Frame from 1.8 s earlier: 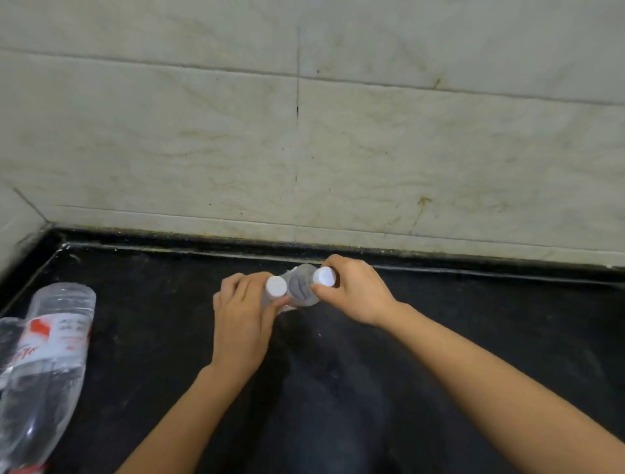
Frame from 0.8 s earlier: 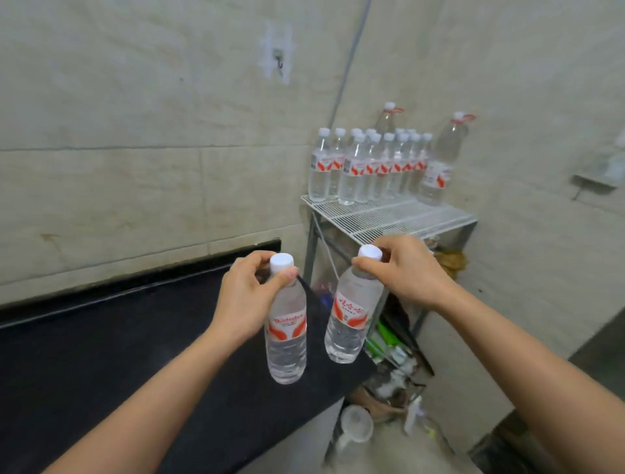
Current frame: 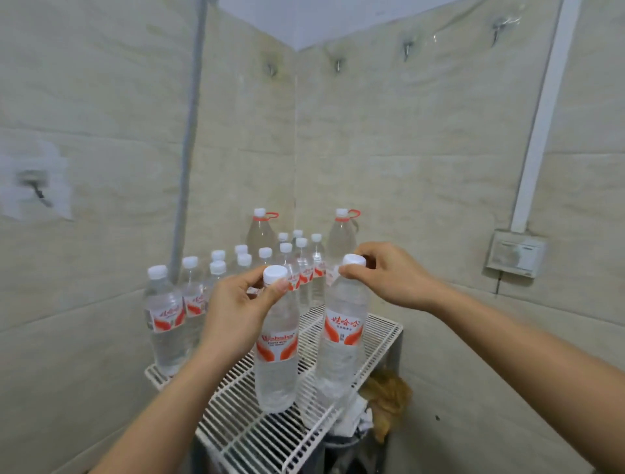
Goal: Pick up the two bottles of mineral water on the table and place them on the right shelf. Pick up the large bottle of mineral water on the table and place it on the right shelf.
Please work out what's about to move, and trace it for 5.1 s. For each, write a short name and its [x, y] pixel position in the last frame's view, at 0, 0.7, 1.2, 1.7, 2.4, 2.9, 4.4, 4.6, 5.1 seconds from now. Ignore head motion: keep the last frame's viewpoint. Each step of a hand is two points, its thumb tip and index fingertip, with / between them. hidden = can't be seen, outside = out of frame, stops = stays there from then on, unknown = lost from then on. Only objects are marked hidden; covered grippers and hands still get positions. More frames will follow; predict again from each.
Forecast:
small white-capped water bottle: [276, 341] [311, 289] [322, 281] [324, 284] [326, 282] [326, 281] hidden hidden hidden
small white-capped water bottle: [343, 327] [334, 281] [334, 278] [335, 278] [338, 278] [337, 277] hidden hidden hidden
left hand: [290, 276]/[294, 265] [307, 255]/[309, 248] [313, 253]/[315, 252] [307, 262]/[311, 250] [316, 256]/[310, 239] [311, 256]/[308, 250] unknown
right hand: [339, 266]/[361, 277] [325, 255]/[336, 252] [318, 255]/[331, 250] [320, 255]/[330, 255] [321, 253]/[323, 255] [320, 253]/[324, 255] outside unknown

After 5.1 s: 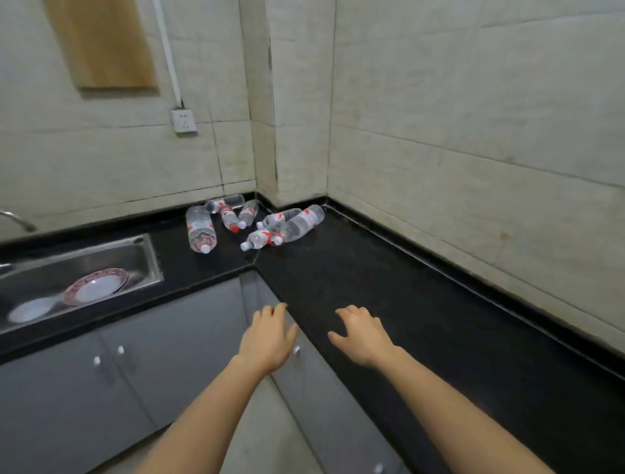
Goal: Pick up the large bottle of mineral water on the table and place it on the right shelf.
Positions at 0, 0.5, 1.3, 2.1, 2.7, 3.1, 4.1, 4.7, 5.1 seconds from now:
large tapered water bottle with red handle: [301, 224] [301, 224] [294, 216] [322, 222] [360, 270] [487, 370] hidden hidden hidden
left hand: [295, 320]/[284, 301] [257, 264]/[251, 256] [279, 230]/[291, 221] [324, 233]/[339, 218] [361, 273]/[379, 254] [492, 367]/[533, 326] unknown
right hand: [330, 331]/[337, 311] [284, 267]/[292, 260] [276, 238]/[275, 241] [334, 221]/[333, 232] [370, 231]/[376, 245] [526, 288]/[550, 315] unknown

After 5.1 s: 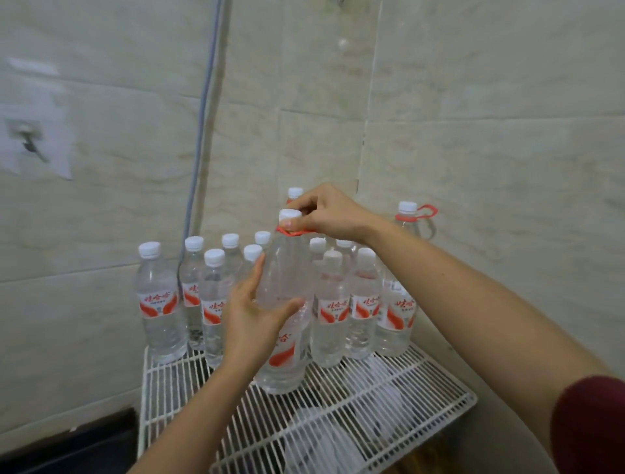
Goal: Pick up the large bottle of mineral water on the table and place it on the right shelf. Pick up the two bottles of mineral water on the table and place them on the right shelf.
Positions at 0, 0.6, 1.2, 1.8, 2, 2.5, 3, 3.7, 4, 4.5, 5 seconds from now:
left hand: [305, 298]/[260, 248] [280, 353]/[257, 304] [308, 356]/[281, 321] [306, 357]/[274, 328] [300, 344]/[274, 318] outside unknown
right hand: [283, 226]/[287, 231] [262, 239]/[277, 226] [284, 236]/[284, 215] [287, 235]/[285, 213] [287, 245]/[287, 207] outside/[24, 450] unknown

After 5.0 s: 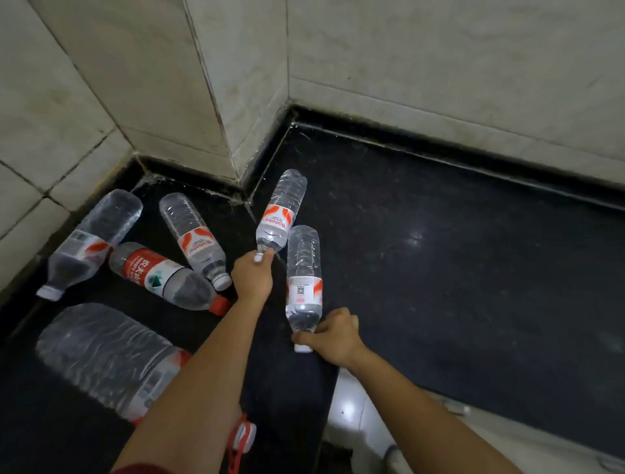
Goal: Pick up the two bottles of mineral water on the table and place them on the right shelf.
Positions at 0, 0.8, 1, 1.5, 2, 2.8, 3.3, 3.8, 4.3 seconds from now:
small white-capped water bottle: [280, 213] [336, 251] [408, 323] outside outside outside outside outside outside
small white-capped water bottle: [304, 285] [382, 280] [476, 333] outside outside hidden outside outside outside
left hand: [270, 249]/[275, 264] [346, 263]/[341, 232] [443, 309]/[424, 268] outside unknown
right hand: [292, 331]/[313, 343] [424, 288]/[432, 284] [504, 319]/[511, 313] outside unknown

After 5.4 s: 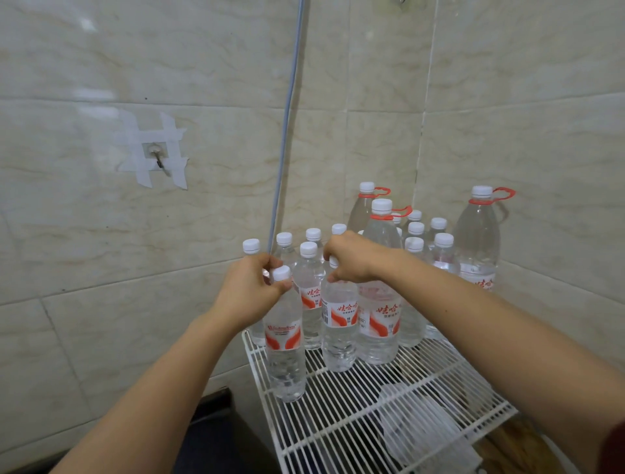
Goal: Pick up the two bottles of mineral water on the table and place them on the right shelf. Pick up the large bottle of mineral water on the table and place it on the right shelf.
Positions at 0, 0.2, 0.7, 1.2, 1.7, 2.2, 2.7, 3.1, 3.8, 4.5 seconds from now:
small white-capped water bottle: [284, 335] [282, 332] [300, 331] [307, 320] [304, 320] [302, 314] stops
left hand: [291, 278]/[286, 270] [284, 282]/[295, 267] [305, 283]/[308, 258] [323, 276]/[308, 243] [316, 270]/[303, 255] [211, 359]/[199, 349] unknown
right hand: [325, 275]/[329, 260] [325, 277]/[327, 261] [326, 277]/[324, 260] [327, 274]/[342, 261] [327, 273]/[334, 264] [233, 329]/[227, 307] unknown

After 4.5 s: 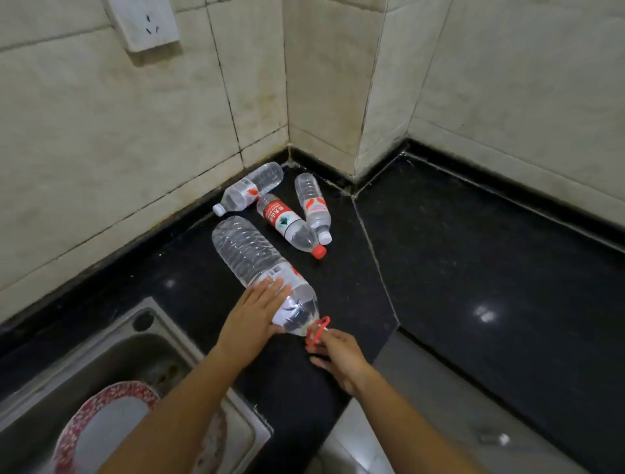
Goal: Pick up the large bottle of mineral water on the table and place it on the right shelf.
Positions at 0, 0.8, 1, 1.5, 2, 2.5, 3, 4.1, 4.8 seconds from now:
large wide water bottle with red handle: [268, 275] [384, 300] [492, 351] hidden hidden hidden hidden hidden hidden
left hand: [282, 347]/[288, 292] [400, 337]/[400, 263] [502, 394]/[485, 307] unknown
right hand: [310, 329]/[306, 338] [457, 294]/[468, 326] [547, 318]/[563, 338] unknown

